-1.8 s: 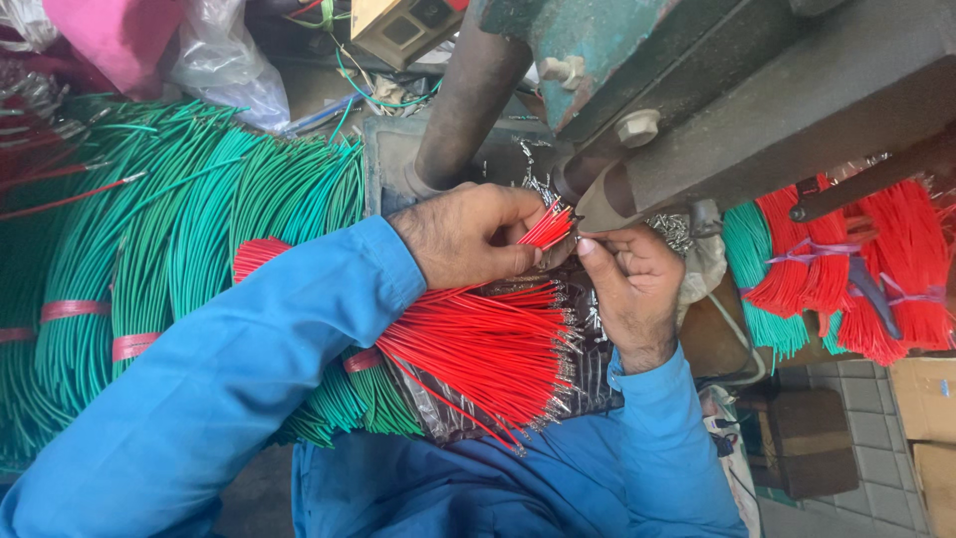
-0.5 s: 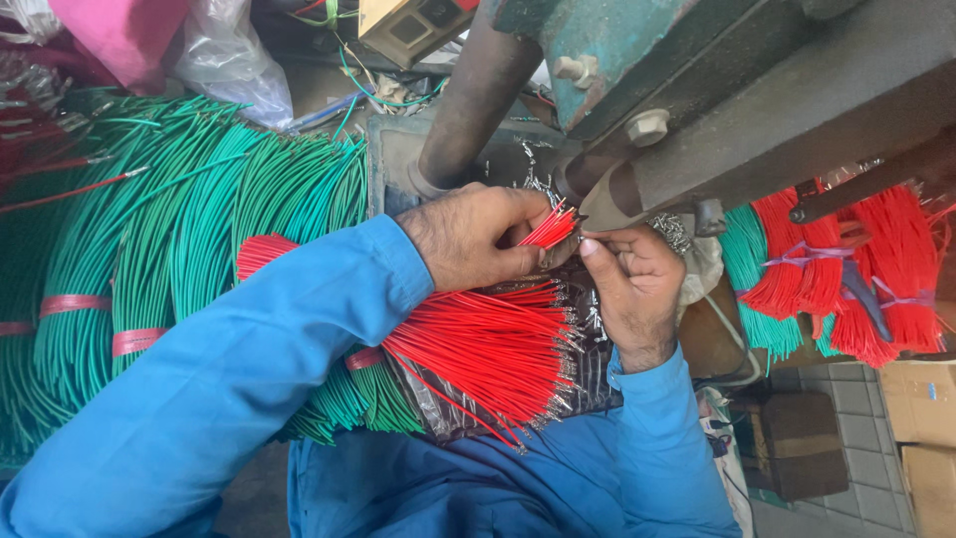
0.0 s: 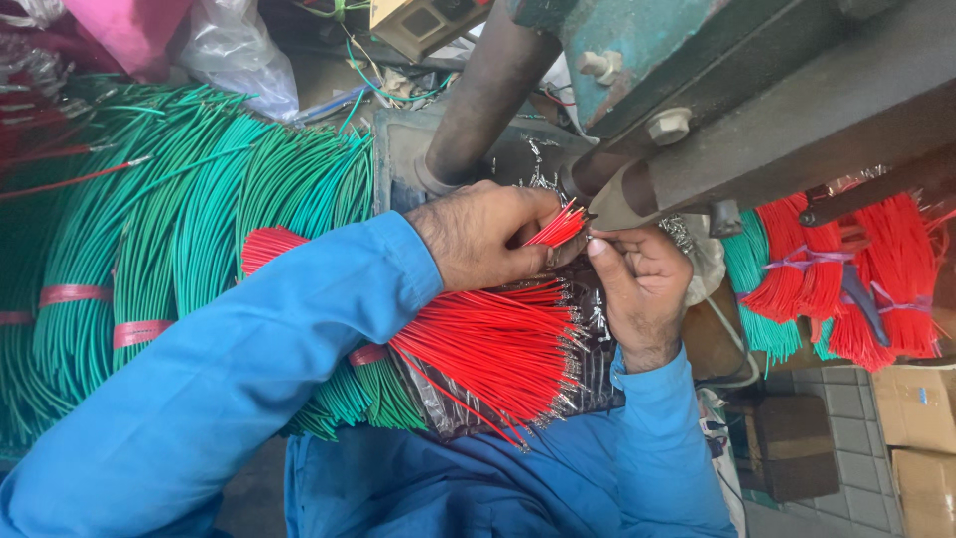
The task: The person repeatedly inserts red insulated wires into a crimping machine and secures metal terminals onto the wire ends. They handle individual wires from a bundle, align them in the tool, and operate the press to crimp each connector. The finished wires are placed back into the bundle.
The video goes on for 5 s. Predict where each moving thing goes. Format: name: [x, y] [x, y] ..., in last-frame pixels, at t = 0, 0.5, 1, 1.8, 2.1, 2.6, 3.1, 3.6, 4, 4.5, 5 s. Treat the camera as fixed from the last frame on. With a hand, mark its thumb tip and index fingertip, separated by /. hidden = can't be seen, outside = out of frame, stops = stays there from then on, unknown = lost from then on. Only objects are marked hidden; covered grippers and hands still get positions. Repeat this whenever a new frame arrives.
small bunch of red wires: [557, 230] [561, 230] [552, 216] [517, 203] [510, 204] [509, 222] [503, 221] [503, 216] [500, 218] [494, 217] [513, 239]
small metal terminal: [589, 235] [593, 231] [586, 233] [550, 230] [543, 230] hidden hidden hidden hidden hidden hidden
small metal terminal: hidden hidden hidden hidden hidden hidden [567, 245] [530, 239] [531, 240] [528, 242] hidden
left hand: [553, 260]/[551, 233] [550, 260]/[557, 229] [543, 246]/[546, 229] [513, 239]/[522, 223] [504, 238]/[516, 227] [512, 254]/[507, 251] [503, 254]/[505, 249] [504, 249]/[501, 248] [499, 253]/[504, 247] [494, 253]/[499, 248] [509, 275]/[503, 263]
right hand: [596, 246]/[598, 228] [600, 245]/[602, 228] [597, 237]/[601, 225] [559, 236]/[560, 232] [553, 238]/[553, 236] [586, 310]/[586, 290] [584, 257]/[577, 246] [543, 249]/[539, 245] [542, 249]/[540, 242] [540, 250]/[535, 245] [581, 319]/[576, 299]

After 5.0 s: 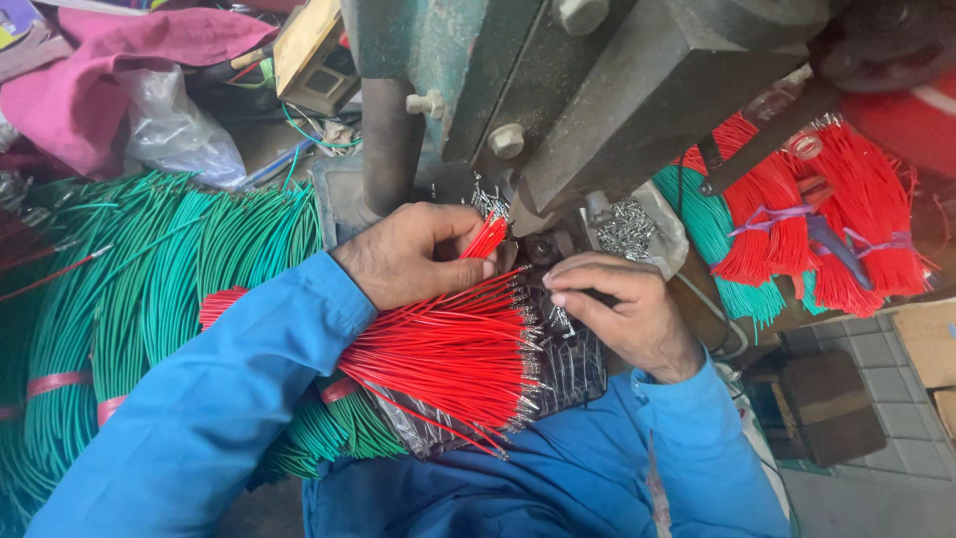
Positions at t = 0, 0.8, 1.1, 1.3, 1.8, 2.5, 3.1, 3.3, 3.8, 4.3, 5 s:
small bunch of red wires: [485, 239] [489, 234] [490, 232] [492, 234] [500, 237] [510, 237] [512, 233] [515, 232] [517, 231] [506, 227] [499, 233]
left hand: [487, 271]/[481, 262] [488, 264]/[484, 262] [488, 263]/[483, 261] [488, 264]/[485, 260] [492, 267]/[493, 252] [502, 267]/[499, 252] [504, 262]/[501, 247] [509, 260]/[506, 245] [511, 259]/[504, 248] [498, 258]/[497, 253] [498, 269]/[507, 253]
right hand: [562, 301]/[554, 284] [559, 330]/[556, 317] [559, 319]/[558, 306] [562, 307]/[557, 291] [568, 293]/[558, 283] [568, 289]/[560, 280] [573, 288]/[566, 280] [576, 286]/[569, 278] [576, 288]/[566, 278] [592, 305]/[582, 290] [581, 267]/[572, 258]

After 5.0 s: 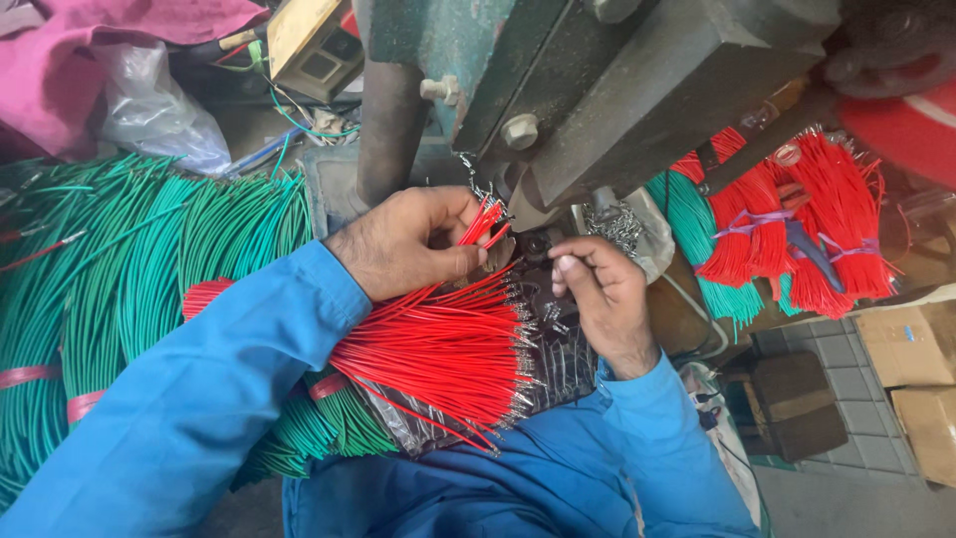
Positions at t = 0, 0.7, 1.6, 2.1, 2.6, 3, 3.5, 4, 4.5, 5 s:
small bunch of red wires: [480, 227] [463, 216] [462, 216] [460, 215] [469, 220] [477, 223] [480, 228] stops
small metal terminal: [554, 260] [506, 236] [502, 234] [500, 233] [505, 235] [509, 233] [512, 233] stops
left hand: [478, 263]/[487, 248] [463, 255]/[485, 236] [467, 253]/[482, 232] [464, 253]/[480, 235] [471, 255]/[478, 236] [479, 259]/[482, 236] [485, 261]/[480, 240] [488, 263]/[480, 242] [496, 263]/[482, 245] [502, 258]/[480, 246]
right hand: [561, 263]/[552, 254] [520, 240]/[517, 234] [512, 241]/[510, 234] [511, 241]/[508, 230] [518, 247]/[514, 234] [524, 248]/[521, 233] [528, 249]/[525, 234] stops

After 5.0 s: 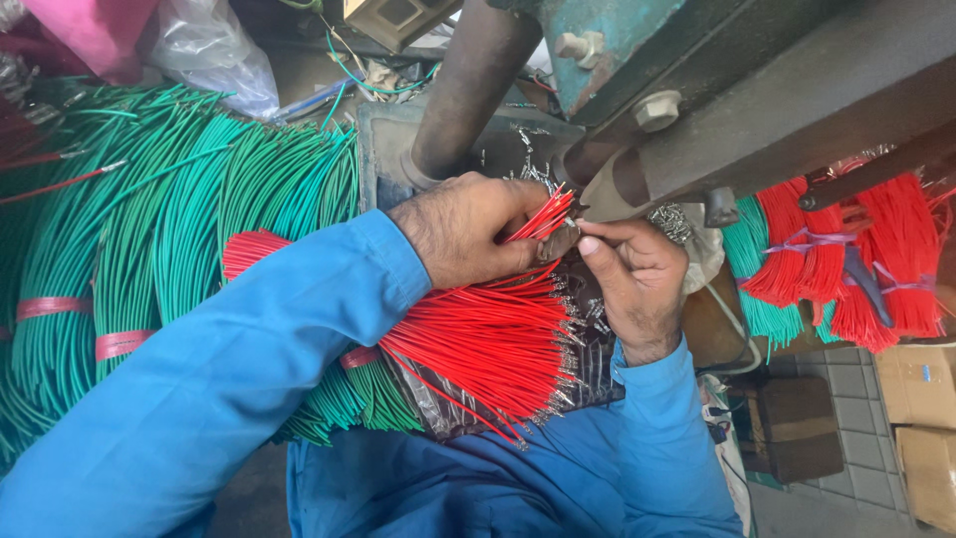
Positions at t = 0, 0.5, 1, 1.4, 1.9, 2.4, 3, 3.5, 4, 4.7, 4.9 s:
small bunch of red wires: [545, 218] [548, 217] [548, 214] [536, 200] [533, 195] [528, 195] [523, 211] [538, 207] [551, 198] [525, 195] [524, 195]
small metal terminal: hidden hidden hidden hidden hidden hidden hidden hidden [627, 268] [552, 220] [545, 220]
left hand: [563, 247]/[536, 231] [563, 247]/[550, 224] [561, 246]/[544, 226] [535, 234]/[535, 220] [535, 226]/[538, 216] [526, 226]/[535, 215] [527, 264]/[529, 220] [539, 238]/[535, 235] [554, 234]/[541, 220] [527, 231]/[525, 225] [533, 224]/[528, 224]
right hand: [586, 244]/[586, 226] [593, 244]/[594, 224] [587, 238]/[589, 221] [583, 223]/[580, 201] [573, 223]/[569, 205] [570, 224]/[565, 211] [613, 282]/[612, 270] [604, 302]/[603, 283] [631, 276]/[634, 259] [572, 227]/[569, 217] [560, 228]/[557, 222]

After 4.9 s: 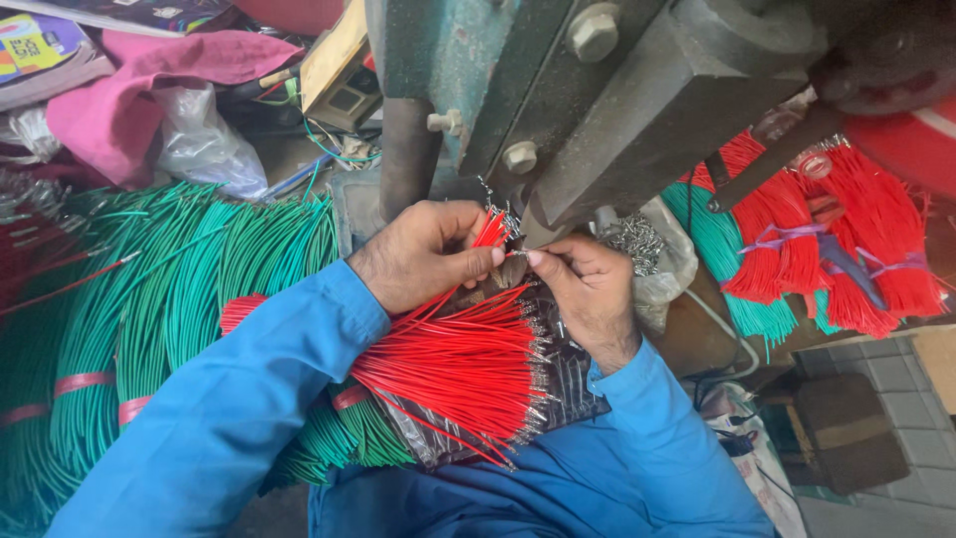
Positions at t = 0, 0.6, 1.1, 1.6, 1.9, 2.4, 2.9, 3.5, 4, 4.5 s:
small bunch of red wires: [490, 233] [481, 236] [491, 242] [498, 247] [496, 246] [497, 246] [501, 254] stops
small metal terminal: hidden hidden hidden hidden hidden [561, 281] [537, 287] [538, 286] [541, 283] [547, 279]
left hand: [501, 258]/[499, 259] [492, 263]/[482, 263] [498, 270]/[489, 266] [498, 270]/[495, 269] [496, 270]/[488, 270] [497, 271]/[498, 263] [494, 282]/[506, 273] [497, 284]/[498, 273] [501, 288]/[492, 277] [501, 286]/[499, 273]
right hand: [534, 258]/[530, 252] [525, 261]/[521, 258] [566, 320]/[565, 302] [577, 317]/[573, 298] [570, 313]/[570, 299] [579, 289]/[571, 277] [556, 293]/[547, 282] [559, 292]/[548, 280] [557, 289]/[550, 276] [561, 287]/[554, 272]

